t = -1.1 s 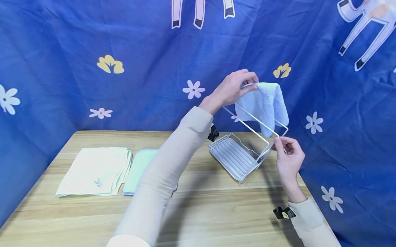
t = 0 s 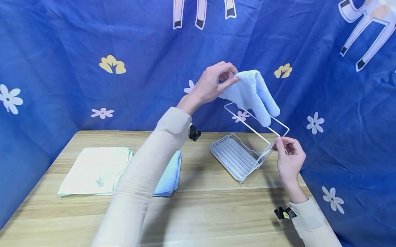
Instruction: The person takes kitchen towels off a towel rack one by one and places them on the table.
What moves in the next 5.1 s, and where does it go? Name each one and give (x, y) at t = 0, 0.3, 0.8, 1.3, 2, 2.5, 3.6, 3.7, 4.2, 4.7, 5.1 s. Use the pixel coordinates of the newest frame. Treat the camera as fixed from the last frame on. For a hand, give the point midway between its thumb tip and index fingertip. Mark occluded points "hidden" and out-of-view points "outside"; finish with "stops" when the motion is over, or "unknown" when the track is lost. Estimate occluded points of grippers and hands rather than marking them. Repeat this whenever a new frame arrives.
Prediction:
light blue terry towel: (250, 91) (244, 92) (236, 91) (224, 93) (208, 103) (202, 128) (203, 172) (205, 175) (208, 188) (213, 209) (209, 207)
left hand: (228, 77) (224, 74) (216, 74) (204, 73) (191, 81) (188, 108) (195, 154) (196, 156) (201, 169) (209, 187) (209, 186)

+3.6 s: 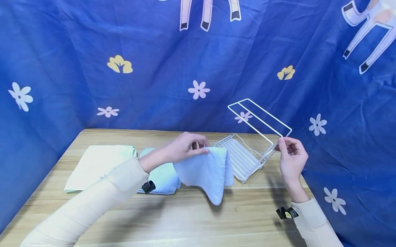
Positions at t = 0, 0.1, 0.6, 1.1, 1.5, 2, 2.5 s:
light blue terry towel: (206, 170) (207, 173) (210, 186) (215, 206) (211, 204) (209, 198) hidden
left hand: (198, 152) (200, 154) (204, 167) (211, 185) (211, 184) (208, 173) unknown

